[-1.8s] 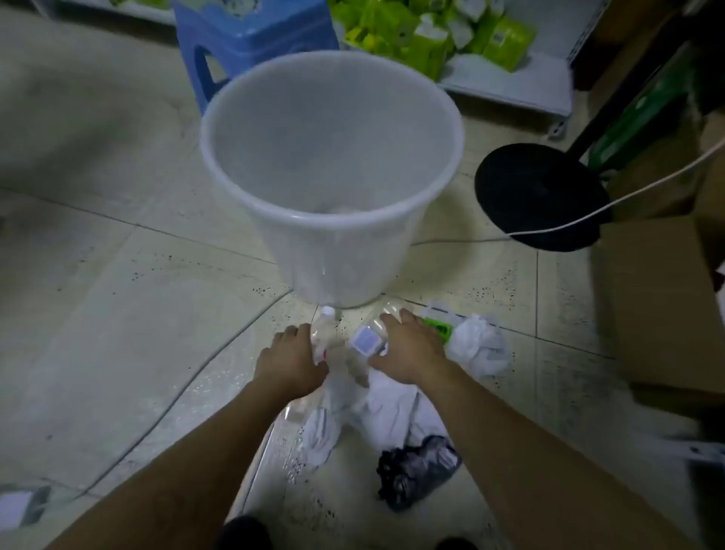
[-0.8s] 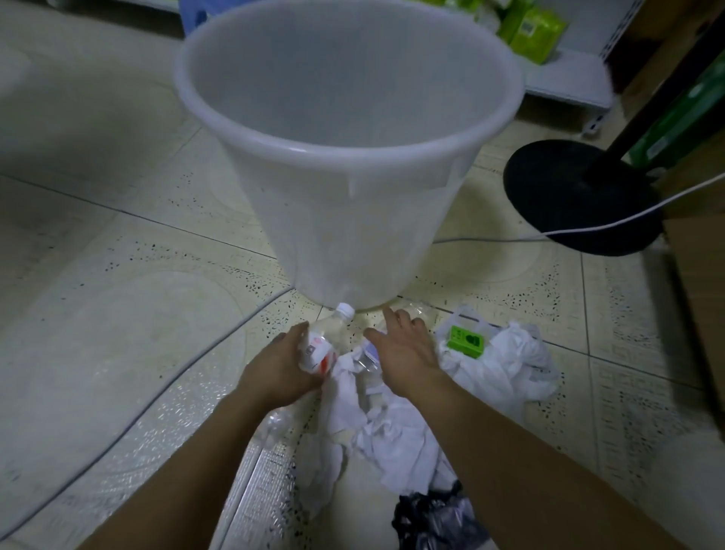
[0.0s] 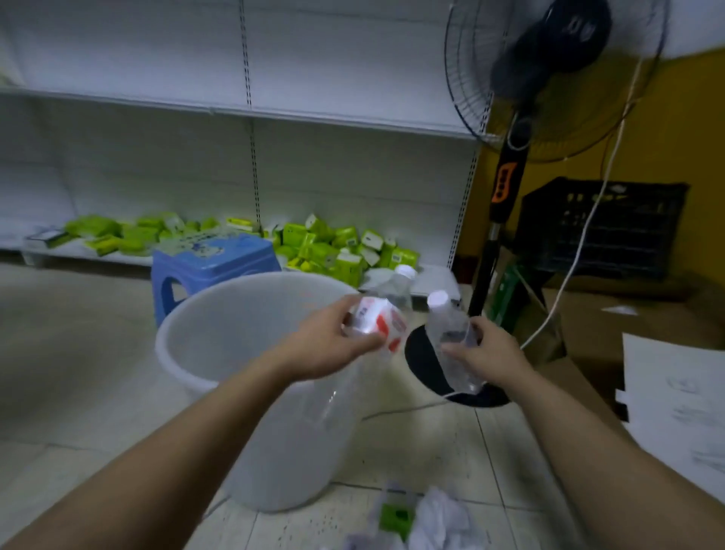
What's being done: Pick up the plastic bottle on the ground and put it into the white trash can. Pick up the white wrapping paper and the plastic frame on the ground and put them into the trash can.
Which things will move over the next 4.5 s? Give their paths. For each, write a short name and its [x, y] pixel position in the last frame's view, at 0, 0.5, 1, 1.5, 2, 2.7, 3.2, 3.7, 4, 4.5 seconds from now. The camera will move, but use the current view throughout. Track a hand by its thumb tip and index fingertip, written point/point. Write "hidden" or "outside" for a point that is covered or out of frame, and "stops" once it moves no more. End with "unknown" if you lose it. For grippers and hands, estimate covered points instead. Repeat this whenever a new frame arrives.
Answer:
clear plastic bottle with red and white label: [376, 324] [236, 334] hidden hidden hidden hidden hidden hidden hidden hidden
small clear plastic bottle with white cap: [455, 346] [320, 312] hidden hidden hidden hidden hidden hidden hidden hidden
white tissue paper: hidden hidden hidden outside [380, 549] [355, 528] [362, 527] [372, 345] [270, 310] hidden
white tissue paper: hidden hidden hidden outside outside outside outside [427, 362] [320, 318] hidden
left hand: [384, 335]/[373, 296] [234, 299]/[227, 311] [375, 443]/[379, 426] outside/[360, 529] [360, 539]/[357, 546] [341, 507]/[340, 517] [357, 505]/[350, 517] [368, 325]/[362, 323] [251, 300]/[249, 304] [374, 365]/[377, 340]
right hand: [438, 348]/[456, 328] [319, 304]/[334, 297] [406, 446]/[411, 406] outside [425, 544]/outside outside outside [428, 341]/[427, 342] [326, 304]/[330, 289] [396, 384]/[406, 346]

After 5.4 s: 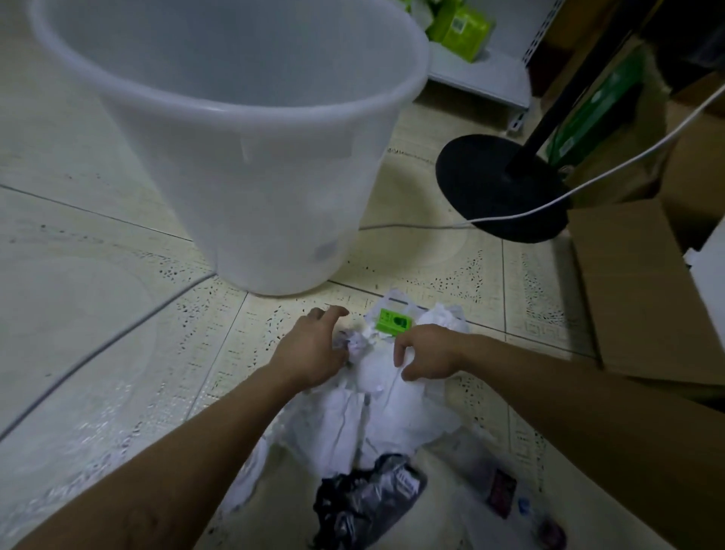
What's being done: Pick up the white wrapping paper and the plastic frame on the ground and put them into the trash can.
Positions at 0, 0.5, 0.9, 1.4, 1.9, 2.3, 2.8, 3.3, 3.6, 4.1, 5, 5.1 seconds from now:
small green carton: [393, 323] [393, 323] [393, 323] [393, 323] [393, 323] [393, 323] [390, 318] [393, 271] [470, 170] [340, 37] hidden hidden
crumpled paper ball: [353, 344] [360, 325] [447, 186] [240, 9] hidden hidden hidden hidden hidden hidden hidden hidden
white tissue paper: [402, 374] [410, 361] [499, 189] outside hidden hidden hidden hidden hidden hidden hidden hidden
twisted white tissue paper: hidden hidden [310, 373] [310, 373] [310, 373] [310, 373] [300, 332] [327, 246] [467, 128] outside hidden hidden
left hand: [346, 345]/[344, 312] [354, 319]/[356, 314] [421, 189]/[426, 185] [252, 27]/[233, 22] [379, 275]/[385, 268] [313, 355]/[304, 334] [288, 364]/[284, 365] [323, 280]/[315, 285] [393, 191]/[383, 208] outside [390, 329]/[398, 306] [386, 330]/[395, 311]
right hand: [404, 373]/[397, 363] [423, 359]/[415, 345] [519, 149]/[519, 157] [339, 47]/[331, 42] [459, 222]/[462, 210] [418, 334]/[411, 326] [391, 345]/[383, 341] [396, 289]/[384, 289] [469, 188]/[452, 175] [361, 27]/[366, 24] [479, 330]/[477, 317] [471, 331]/[468, 316]

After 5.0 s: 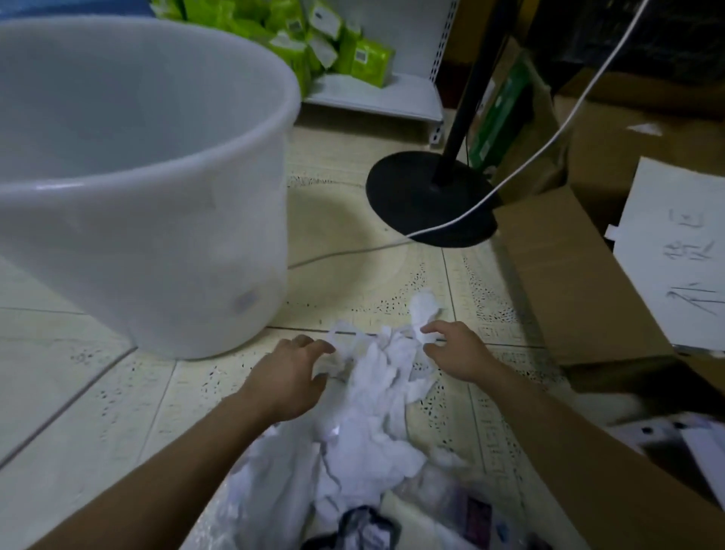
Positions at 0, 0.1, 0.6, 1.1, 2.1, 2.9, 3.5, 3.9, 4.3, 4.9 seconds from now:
white four-hole plastic frame: [346, 344] [346, 344] [348, 341] [357, 344] [336, 329] [249, 101] [44, 114] hidden hidden hidden
white tissue paper: [425, 314] [425, 314] [422, 318] [413, 308] [403, 353] [380, 153] [145, 151] hidden hidden hidden
left hand: [328, 370]/[335, 342] [327, 371]/[335, 348] [348, 366]/[346, 354] [346, 352]/[328, 365] [320, 328]/[313, 322] outside/[199, 1] outside [12, 67]/[18, 56] [94, 92]/[98, 1] [348, 395]/[350, 352]
right hand: [426, 349]/[423, 334] [420, 350]/[416, 334] [418, 344]/[425, 328] [420, 339]/[417, 320] [415, 342]/[413, 337] [384, 108]/[384, 67] [123, 136]/[102, 87] [177, 122]/[168, 91] [248, 143]/[246, 91] [385, 390]/[392, 337]

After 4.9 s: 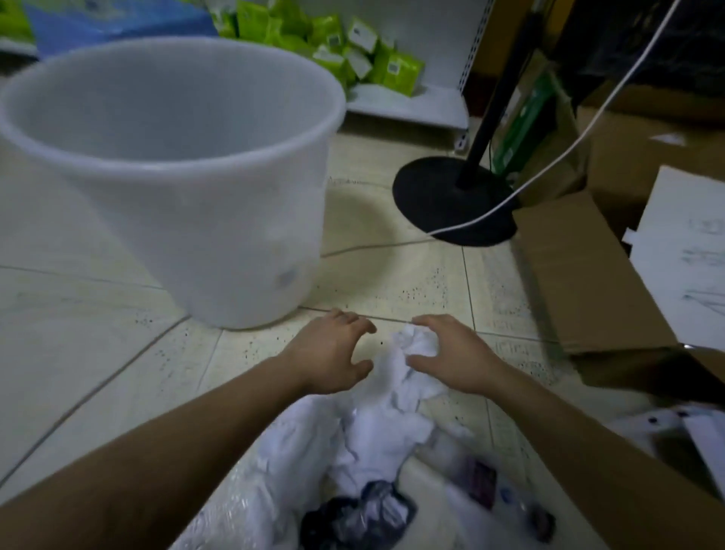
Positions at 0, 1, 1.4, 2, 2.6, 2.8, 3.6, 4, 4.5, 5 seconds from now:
white tissue paper: [314, 425] [323, 420] [317, 449] [309, 389] [184, 96] [140, 63] hidden hidden hidden hidden
white tissue paper: [387, 420] [384, 408] [391, 416] [405, 335] [307, 33] [273, 116] hidden hidden hidden hidden
small white tissue wad: hidden hidden hidden hidden hidden hidden hidden hidden [329, 407] [320, 366]
white tissue paper: hidden hidden hidden hidden hidden hidden [381, 422] [381, 422] [392, 396] [413, 382]
white four-hole plastic frame: hidden hidden hidden [340, 448] [340, 448] [340, 448] [340, 448] [340, 448] [340, 423] [329, 419]
white four-hole plastic frame: hidden hidden hidden hidden hidden hidden hidden hidden [391, 434] [395, 415]
left hand: [373, 359]/[375, 325] [331, 378]/[318, 370] [316, 422]/[319, 405] [307, 343]/[299, 360] [188, 47]/[192, 55] [123, 64]/[130, 39] [338, 319]/[347, 305] [336, 447]/[315, 412] [328, 413]/[315, 410] [326, 361]/[327, 371]
right hand: [406, 358]/[413, 316] [383, 431]/[402, 399] [409, 404]/[421, 405] [412, 298]/[409, 316] outside/[296, 22] [284, 78]/[262, 65] [408, 270]/[406, 257] [381, 454]/[394, 408] [408, 412]/[420, 407] [413, 372]/[405, 363]

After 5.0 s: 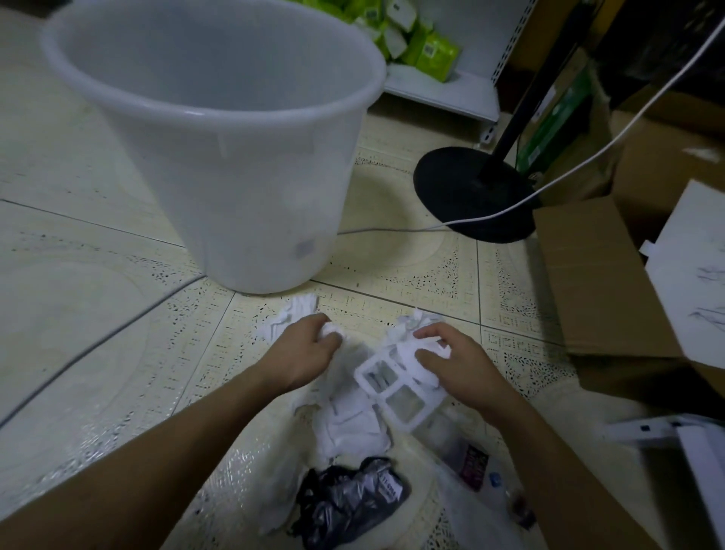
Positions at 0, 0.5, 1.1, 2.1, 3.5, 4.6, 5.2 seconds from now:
small white tissue scrap: [288, 316] [288, 316] [288, 316] hidden [356, 320] [321, 94] hidden
small white tissue wad: [331, 333] [360, 393] [380, 245] hidden hidden hidden hidden
white tissue paper: [423, 356] [392, 374] [460, 234] hidden hidden hidden hidden
small white tissue scrap: hidden hidden hidden hidden [430, 330] [394, 126] hidden
white four-hole plastic frame: [400, 387] [412, 431] hidden hidden [394, 373] hidden [406, 449]
left hand: [337, 329]/[336, 339] [365, 389]/[371, 397] [393, 243]/[378, 229] [347, 295]/[353, 279] [350, 312]/[355, 314] [330, 102]/[301, 98] [342, 280]/[342, 264]
right hand: [420, 349]/[414, 339] [399, 359]/[391, 362] [458, 239]/[448, 228] [414, 270]/[410, 245] [434, 341]/[439, 346] [397, 127]/[407, 120] [418, 296]/[417, 264]

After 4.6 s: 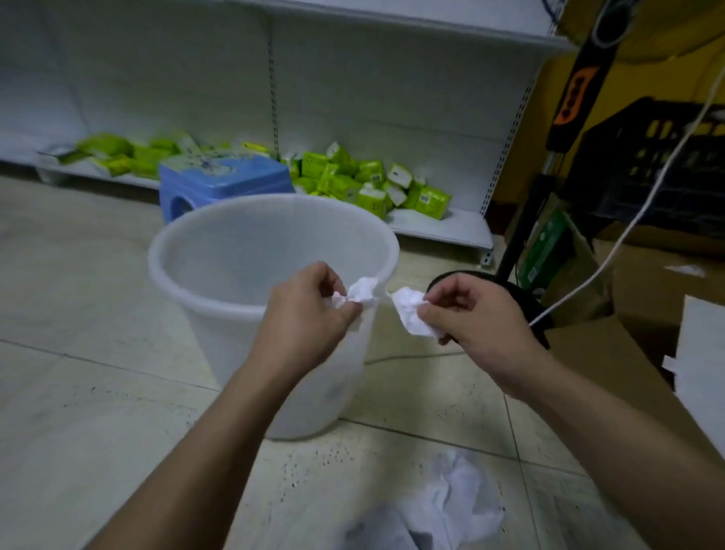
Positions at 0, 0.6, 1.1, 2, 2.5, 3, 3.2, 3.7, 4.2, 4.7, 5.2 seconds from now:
white four-hole plastic frame: [379, 531] [379, 531] [387, 544] [404, 483] [402, 379] [349, 266] [266, 258] hidden hidden hidden hidden
white four-hole plastic frame: hidden outside outside [477, 529] [465, 348] [389, 208] [355, 226] hidden hidden hidden hidden
left hand: [362, 297]/[340, 297] [377, 441]/[376, 424] outside/[357, 515] [390, 465]/[383, 476] [402, 352]/[397, 363] [333, 244]/[332, 251] [246, 228]/[249, 233] [355, 300]/[350, 298] outside/[383, 518] outside/[366, 498] [374, 545]/[357, 516]
right hand: [416, 311]/[424, 307] [451, 451]/[444, 414] outside [482, 476]/[483, 490] [478, 299]/[475, 315] [429, 216]/[426, 218] [394, 234]/[389, 237] [398, 292]/[412, 264] outside/[437, 545] outside outside

